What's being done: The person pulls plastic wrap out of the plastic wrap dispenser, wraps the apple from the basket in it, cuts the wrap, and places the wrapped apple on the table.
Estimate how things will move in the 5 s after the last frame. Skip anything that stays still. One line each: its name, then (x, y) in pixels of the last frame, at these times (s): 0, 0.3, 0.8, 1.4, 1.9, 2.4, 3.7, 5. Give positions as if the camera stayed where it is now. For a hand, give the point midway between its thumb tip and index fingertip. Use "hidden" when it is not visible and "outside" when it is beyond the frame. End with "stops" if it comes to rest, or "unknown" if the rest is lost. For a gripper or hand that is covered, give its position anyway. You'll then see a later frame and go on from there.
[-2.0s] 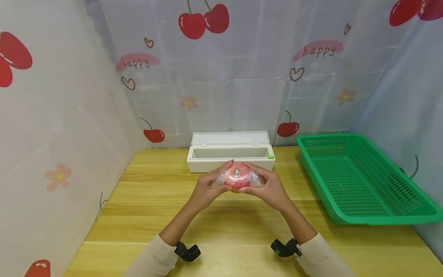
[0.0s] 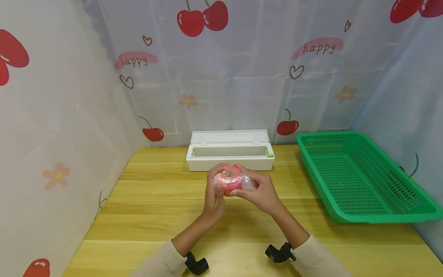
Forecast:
left hand: (225, 176) (225, 177) (226, 177) (226, 181) (228, 170) (230, 169) stops

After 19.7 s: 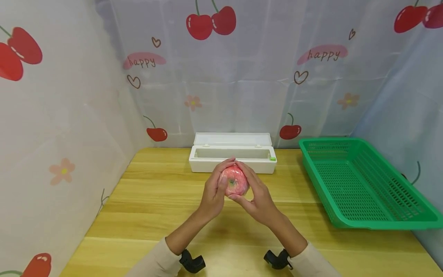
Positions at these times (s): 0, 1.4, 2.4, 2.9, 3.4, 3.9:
left hand: (233, 170) (226, 166) (226, 170) stops

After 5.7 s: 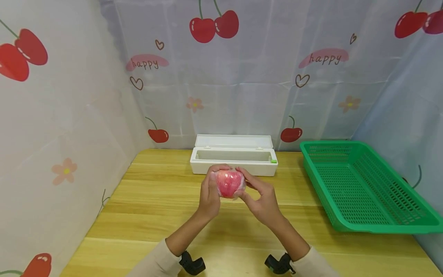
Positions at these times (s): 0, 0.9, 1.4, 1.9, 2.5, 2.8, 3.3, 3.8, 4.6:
right hand: (238, 180) (236, 185) (236, 187) (232, 189) (232, 189) (237, 185) (237, 185) (234, 188) (234, 189)

